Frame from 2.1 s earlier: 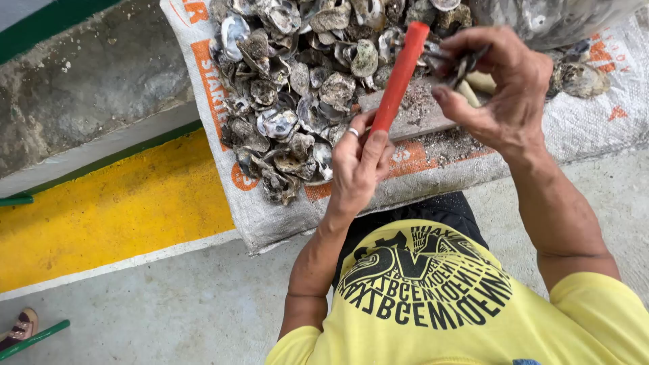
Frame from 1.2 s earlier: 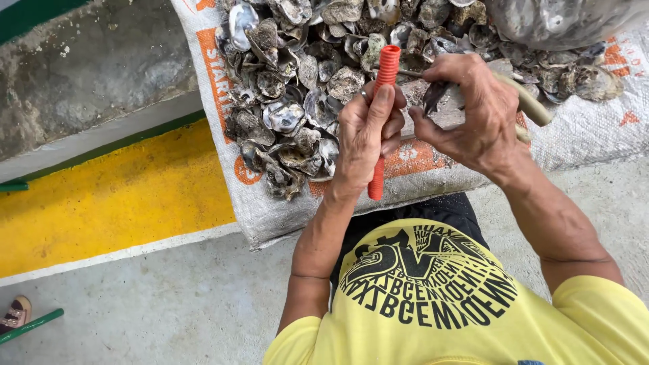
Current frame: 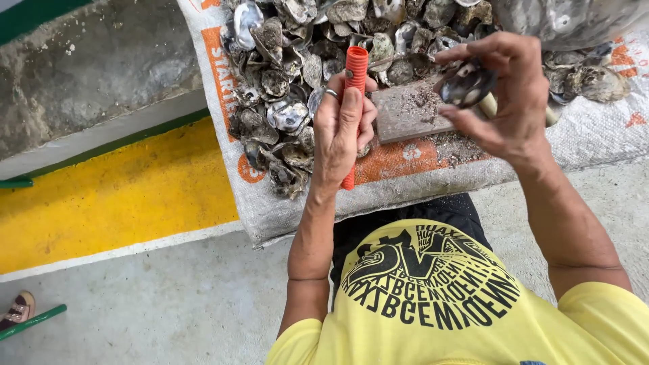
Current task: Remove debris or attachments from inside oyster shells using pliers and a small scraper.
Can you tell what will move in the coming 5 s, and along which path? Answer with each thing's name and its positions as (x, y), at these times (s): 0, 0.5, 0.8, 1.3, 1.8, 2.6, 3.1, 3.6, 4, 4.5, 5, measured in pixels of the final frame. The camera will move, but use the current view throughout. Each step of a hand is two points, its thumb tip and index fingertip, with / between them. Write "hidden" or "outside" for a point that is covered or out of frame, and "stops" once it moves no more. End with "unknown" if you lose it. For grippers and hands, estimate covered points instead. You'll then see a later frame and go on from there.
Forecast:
orange ribbed tube tool with nail: (353, 114) (355, 123) (367, 126) (378, 139) (368, 133) (331, 41) (325, 23) (376, 83) (371, 83) (369, 102) (368, 107)
pliers with olive handles: (491, 97) (491, 97) (491, 97) (484, 75) (479, 69) (481, 71) (485, 72) (496, 65) (505, 95) (497, 94) (499, 96)
white oval oyster shell with black spot: (388, 9) (388, 9) (388, 9) (388, 9) (388, 9) (388, 9) (399, 2) (424, 80) (430, 84) stops
left hand: (353, 93)/(373, 88) (371, 117)/(367, 108) (389, 128)/(368, 113) (393, 139)/(383, 101) (385, 133)/(372, 105) (359, 6)/outside outside (404, 78)/(392, 59) (401, 71)/(387, 71) (393, 89)/(389, 88) (402, 88)/(393, 80)
right hand: (445, 96)/(480, 44) (549, 32)/outside (502, 67)/outside (474, 135)/(484, 56) (466, 123)/(477, 56) (468, 117)/(476, 58) (469, 117)/(476, 57) (489, 115)/(502, 64) (495, 138)/(509, 85) (491, 133)/(509, 76) (494, 134)/(507, 77)

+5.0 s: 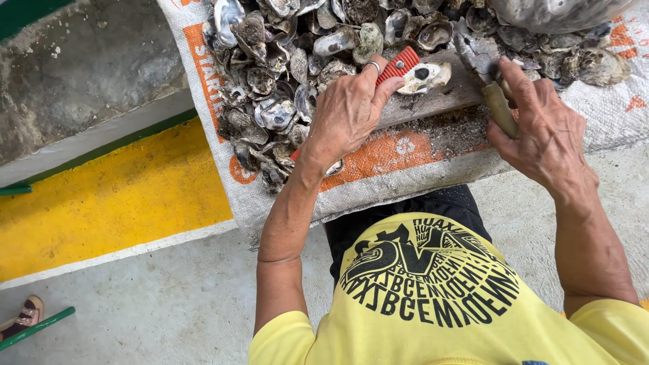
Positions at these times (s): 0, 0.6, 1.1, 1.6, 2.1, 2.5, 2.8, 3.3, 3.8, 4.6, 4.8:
orange ribbed tube tool with nail: (359, 101) (373, 89) (384, 93) (384, 94) (387, 79) (381, 93) (381, 94) (378, 96) (378, 95) (370, 102) (368, 102)
pliers with olive handles: (495, 91) (470, 150) (498, 127) (501, 132) (500, 133) (516, 120) (517, 124) (524, 118) (570, 110) (455, 70) (453, 68)
white oval oyster shell with black spot: (424, 77) (426, 87) (451, 72) (459, 73) (454, 77) (466, 63) (454, 68) stops
left hand: (394, 81)/(385, 72) (406, 80)/(392, 70) (420, 91)/(405, 79) (414, 83)/(407, 81) (413, 70)/(407, 68) (407, 81)/(406, 72) (411, 89)/(411, 75) (417, 83)/(414, 68) (415, 81)/(412, 67) (418, 86)/(406, 90) (419, 85)/(402, 92)
right hand: (494, 126)/(507, 65) (474, 178)/(466, 132) (503, 158)/(500, 106) (504, 162)/(501, 109) (504, 162)/(502, 110) (520, 153)/(521, 96) (519, 157)/(520, 100) (527, 155)/(529, 98) (564, 146)/(580, 88) (462, 111)/(435, 57) (462, 110)/(435, 55)

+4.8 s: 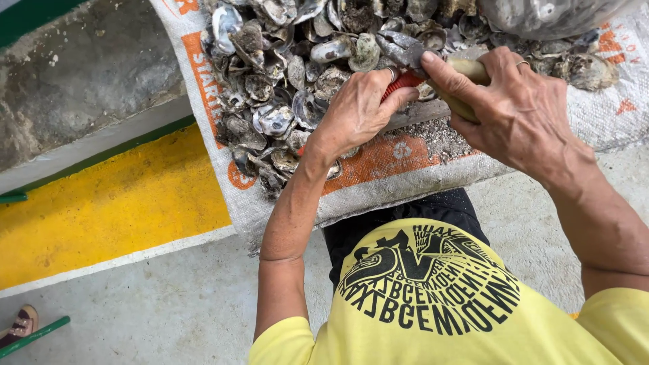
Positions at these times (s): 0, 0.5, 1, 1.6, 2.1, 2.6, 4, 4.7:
orange ribbed tube tool with nail: (363, 109) (368, 105) (369, 102) (370, 99) (372, 99) (371, 106) stops
left hand: (412, 92)/(396, 99) (393, 102)/(377, 99) (391, 100)/(374, 96) (387, 98)/(370, 99) (386, 100)/(371, 99) (390, 99)/(374, 105) (383, 96)/(369, 90) (390, 101)/(373, 95)
right hand: (454, 115)/(426, 63) (461, 114)/(432, 54) (461, 109)/(473, 54) (465, 116)/(453, 71) (476, 114)/(446, 58) (451, 121)/(426, 69) (471, 126)/(439, 75) (456, 122)/(434, 68)

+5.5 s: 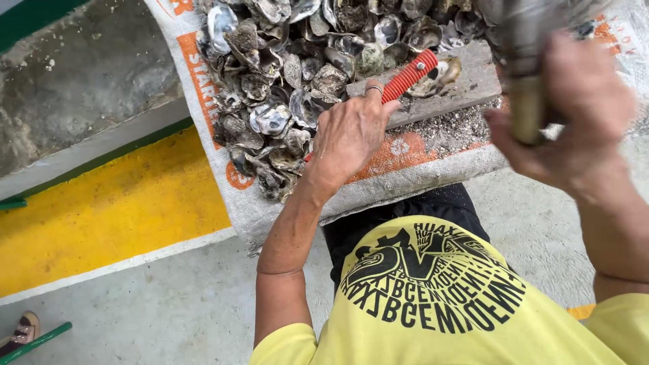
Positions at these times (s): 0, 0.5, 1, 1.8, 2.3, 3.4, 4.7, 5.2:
pliers with olive handles: (527, 66) (452, 79) (489, 85) (452, 86) (528, 70) (445, 86) (536, 117) (464, 76)
left hand: (392, 104)/(372, 94) (396, 103)/(376, 96) (396, 104)/(375, 109) (397, 104)/(374, 94) (396, 103)/(373, 94) (401, 105)/(378, 94) (395, 102)/(372, 96) (392, 104)/(369, 105)
right hand: (492, 112)/(525, 51) (448, 132)/(444, 64) (466, 124)/(497, 59) (462, 130)/(439, 71) (502, 118)/(510, 54) (462, 122)/(443, 78) (524, 166)/(525, 110) (465, 123)/(450, 75)

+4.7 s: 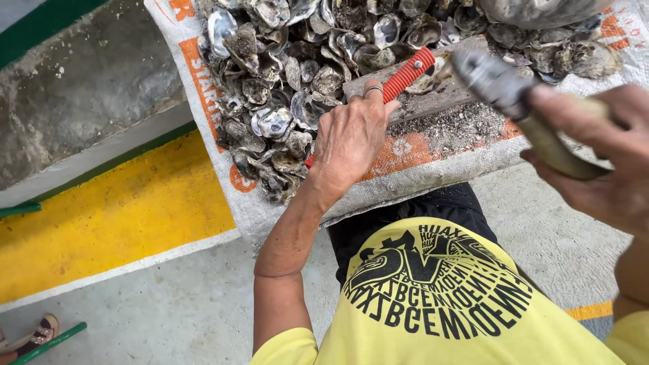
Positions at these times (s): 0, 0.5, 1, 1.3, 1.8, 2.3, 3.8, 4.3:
orange ribbed tube tool with nail: (372, 105) (370, 107) (372, 103) (375, 111) (373, 106) (371, 100) (346, 114) (352, 103)
pliers with olive handles: (542, 117) (465, 78) (439, 75) (467, 81) (460, 80) (453, 79) (458, 79) (461, 64)
white oval oyster shell with black spot: (431, 75) (431, 75) (431, 75) (431, 75) (431, 75) (431, 75) (379, 42) (405, 52)
left hand: (395, 104)/(371, 99) (392, 106)/(369, 107) (395, 101)/(372, 98) (396, 105)/(374, 106) (394, 101)/(373, 106) (388, 100)/(369, 92) (344, 91)/(371, 108) (361, 101)/(364, 102)
right hand: (530, 167)/(530, 110) (468, 125)/(450, 77) (452, 121)/(428, 65) (471, 125)/(457, 70) (471, 126)/(452, 76) (458, 123)/(450, 68) (453, 123)/(466, 62) (457, 109)/(464, 49)

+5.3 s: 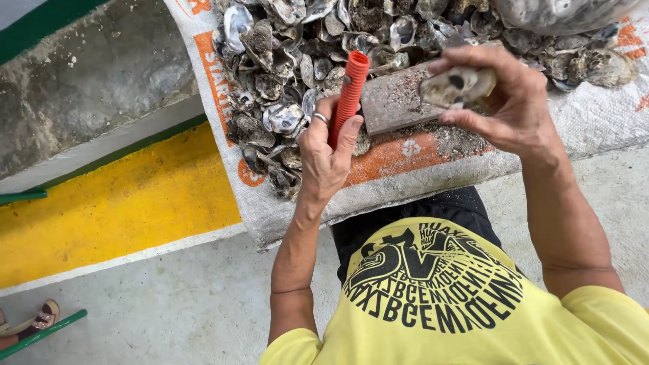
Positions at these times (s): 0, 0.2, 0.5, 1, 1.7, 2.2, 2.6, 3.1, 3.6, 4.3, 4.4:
orange ribbed tube tool with nail: (345, 114) (346, 118) (345, 118) (317, 126) (295, 129) (316, 120) (341, 105) (356, 100) (361, 89) (384, 86) (384, 85)
pliers with olive handles: (485, 81) (485, 81) (485, 81) (485, 81) (485, 81) (485, 81) (485, 81) (485, 81) (485, 81) (485, 81) (478, 68)
white oval oyster shell with black spot: (457, 86) (451, 100) (446, 98) hidden hidden hidden hidden hidden hidden hidden hidden
rough grey-green oyster shell with white inside: (360, 143) (360, 143) (360, 143) (360, 143) (340, 135) (374, 106) (395, 102) (406, 96) (416, 93) (430, 84) (430, 84)
left hand: (357, 119)/(351, 110) (362, 122)/(350, 108) (359, 122)/(348, 107) (337, 122)/(318, 117) (318, 129)/(307, 124) (344, 128)/(333, 115) (368, 108)/(361, 100) (385, 101)/(379, 86) (390, 90)/(382, 88) (413, 95)/(400, 74) (411, 95)/(400, 73)
right hand: (446, 110)/(456, 51) (447, 132)/(447, 79) (436, 126)/(440, 76) (473, 80)/(499, 37) (368, 146)/(333, 136) (392, 118)/(383, 87) (417, 114)/(408, 81) (416, 110)/(421, 80) (427, 102)/(438, 63) (459, 125)/(480, 60) (468, 126)/(483, 67)

